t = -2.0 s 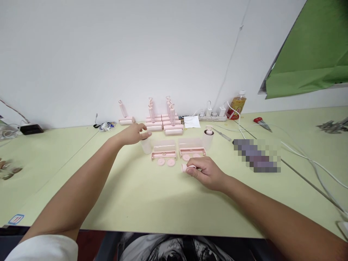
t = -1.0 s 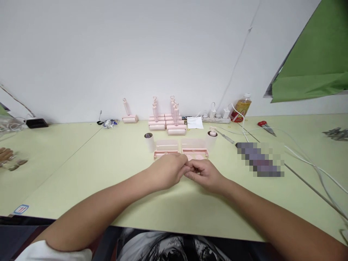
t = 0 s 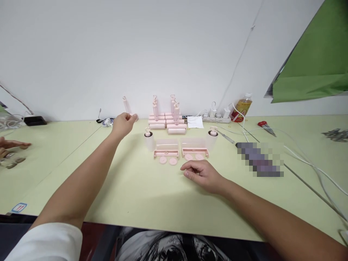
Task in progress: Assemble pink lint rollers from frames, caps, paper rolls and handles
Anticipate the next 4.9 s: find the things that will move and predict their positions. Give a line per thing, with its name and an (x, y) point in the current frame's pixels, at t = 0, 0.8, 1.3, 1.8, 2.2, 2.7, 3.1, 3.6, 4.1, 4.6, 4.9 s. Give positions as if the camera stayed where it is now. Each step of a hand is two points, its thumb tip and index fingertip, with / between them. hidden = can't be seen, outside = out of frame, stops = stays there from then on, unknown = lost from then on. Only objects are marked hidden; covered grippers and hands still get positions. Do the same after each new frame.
pink lint roller frame: (134, 117) (136, 116) (135, 115) (121, 110) (162, 138) (172, 151) (150, 142) (159, 148) (174, 159) (195, 165) (193, 201)
translucent roller cover: (131, 120) (133, 119) (132, 119) (118, 116) (164, 144) (198, 157) (183, 175) (179, 164) hidden hidden hidden
white paper roll: hidden hidden hidden hidden (162, 144) (175, 156) (157, 143) (166, 151) (183, 163) (203, 159) (193, 183)
clear handle tube: (127, 107) (128, 106) (127, 106) (105, 99) (134, 121) (143, 151) (126, 143) (135, 146) (154, 154) (177, 178) (190, 232)
pink handle cap with heart loop: (125, 98) (125, 99) (124, 99) (97, 90) (115, 109) (124, 150) (107, 143) (116, 144) (135, 150) (160, 191) outside
left hand: (136, 117)/(133, 122) (134, 111)/(131, 112) (131, 114)/(129, 113) (114, 109)/(109, 111) (151, 131)/(145, 135) (165, 152)/(162, 152) (146, 139)/(146, 144) (157, 145)/(155, 148) (176, 159)/(173, 159) (179, 169)/(183, 167) (184, 179)/(182, 172)
right hand: (185, 173)/(182, 173) (187, 175)/(184, 176) (187, 174)/(184, 175) (185, 177)/(183, 178) (182, 180)/(177, 164) (190, 165)/(186, 156) (189, 184)/(184, 168) (184, 172)/(180, 156) (186, 171)/(181, 156) (196, 160)/(192, 156) (192, 194)/(185, 186)

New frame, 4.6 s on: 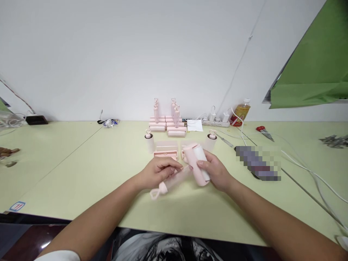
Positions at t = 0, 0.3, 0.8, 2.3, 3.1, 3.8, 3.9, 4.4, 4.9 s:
pink lint roller frame: (194, 165) (191, 200) (191, 210) (184, 209) (185, 205) stops
white paper roll: (202, 161) (191, 184) (186, 195) (183, 182) (155, 164) stops
clear handle tube: (176, 179) (188, 232) (191, 240) (186, 238) stops
pink handle cap with heart loop: (159, 191) (183, 260) hidden hidden hidden hidden hidden hidden hidden
round pink end cap: hidden (179, 178) hidden (167, 178) (141, 155) (149, 158) stops
left hand: (178, 171)/(182, 169) (183, 180)/(181, 173) (178, 201)/(170, 195) (170, 157)/(170, 161) (150, 158)/(145, 159) (155, 165)/(149, 156) (155, 164)/(150, 155) (154, 165)/(150, 157) (152, 168)/(148, 156)
right hand: (195, 162)/(191, 158) (191, 195)/(184, 187) (188, 213)/(182, 204) (175, 202)/(173, 179) (173, 192)/(180, 197) (179, 189)/(190, 196) (180, 190)/(189, 196) (178, 195)/(171, 188) (179, 195)/(180, 202)

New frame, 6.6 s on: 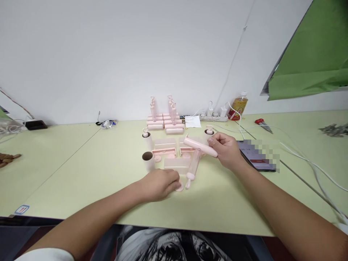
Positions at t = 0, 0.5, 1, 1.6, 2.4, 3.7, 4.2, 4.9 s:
pink lint roller frame: (200, 146) (200, 149) (206, 161) (212, 175) (187, 157) (184, 161) stops
clear handle tube: (194, 162) (186, 152) (188, 164) (180, 175) (184, 189) (178, 190) (187, 189) (193, 203)
round pink end cap: (160, 170) (169, 183) stops
left hand: (179, 183)/(174, 186) (181, 156)/(185, 149) (182, 171)/(182, 162) (172, 182)/(175, 175) (181, 193)/(176, 185) (173, 193)/(170, 190) (180, 192)/(177, 190) (184, 203)/(186, 195)
right hand: (207, 138)/(213, 145) (207, 144)/(200, 143) (206, 159)/(194, 158) (211, 177)/(196, 179) (188, 160)/(189, 163) (185, 164)/(185, 167) (186, 162)/(183, 164) (185, 164)/(180, 164)

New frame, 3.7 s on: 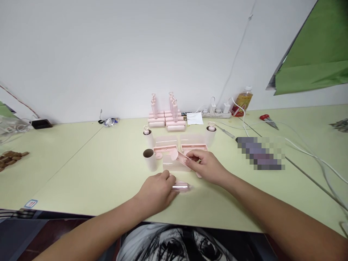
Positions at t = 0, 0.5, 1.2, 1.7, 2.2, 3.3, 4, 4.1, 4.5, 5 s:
pink lint roller frame: (185, 158) (185, 157) (183, 159) (180, 164) (176, 170) (175, 174) stops
clear handle tube: (179, 187) (188, 186) (194, 200) (192, 201) (175, 197) (171, 189) (194, 184) (195, 180) (194, 194) (159, 144)
pink handle cap with heart loop: hidden hidden hidden hidden hidden hidden hidden hidden (169, 207) (145, 175)
left hand: (174, 191)/(171, 187) (181, 190)/(178, 187) (185, 200)/(187, 192) (186, 204)/(187, 190) (165, 194)/(174, 184) (162, 187)/(166, 188) (190, 191)/(186, 188) (190, 189)/(179, 186) (184, 224)/(169, 220) (146, 173)/(146, 176)
right hand: (186, 161)/(187, 164) (188, 160)/(184, 162) (186, 162)/(181, 161) (187, 164)/(182, 163) (185, 168)/(182, 169) (186, 185)/(182, 177) (188, 191)/(174, 175) (190, 184)/(179, 177) (201, 194)/(190, 194) (157, 144)/(159, 139)

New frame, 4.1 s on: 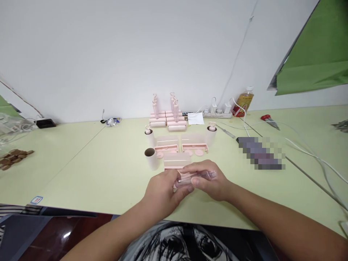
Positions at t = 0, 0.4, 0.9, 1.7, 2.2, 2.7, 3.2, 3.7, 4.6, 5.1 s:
clear handle tube: (195, 178) (194, 191) (161, 142) (153, 151) hidden hidden hidden hidden hidden hidden
pink handle cap with heart loop: hidden (170, 204) (145, 173) (142, 150) (151, 148) (149, 150) stops
left hand: (190, 187)/(180, 184) (184, 219)/(169, 216) (147, 171)/(147, 174) (146, 149)/(145, 149) (156, 155)/(158, 150) (142, 157)/(144, 143) (138, 161)/(138, 164) stops
right hand: (190, 182)/(179, 175) (201, 191)/(190, 191) (158, 142)/(160, 138) (149, 154)/(151, 150) (174, 165)/(171, 161) (204, 164)/(204, 167) (204, 159)/(203, 162) stops

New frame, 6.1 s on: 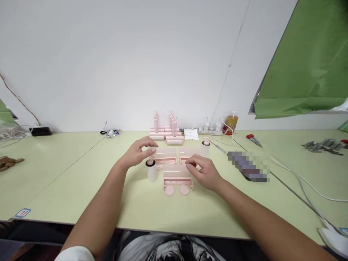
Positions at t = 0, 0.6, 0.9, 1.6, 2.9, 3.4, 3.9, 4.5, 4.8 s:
clear handle tube: hidden hidden hidden (151, 162) (151, 161) (151, 161) (141, 147) (137, 158) (136, 158)
pink handle cap with heart loop: (151, 160) (151, 159) (150, 157) (143, 147) (142, 167) stops
left hand: (155, 147)/(157, 147) (155, 158)/(155, 159) (155, 158)/(153, 159) (144, 145)/(142, 150) (153, 161)/(151, 161) (153, 162)/(151, 162) (132, 137)/(128, 139) (140, 150)/(135, 151) (138, 151)/(134, 152)
right hand: (187, 162)/(186, 165) (186, 170)/(184, 175) (183, 183)/(185, 187) (184, 175)/(183, 176) (185, 174)/(183, 177) (184, 174)/(183, 177) (185, 174)/(183, 177) (184, 186)/(182, 190) (186, 191)/(187, 196)

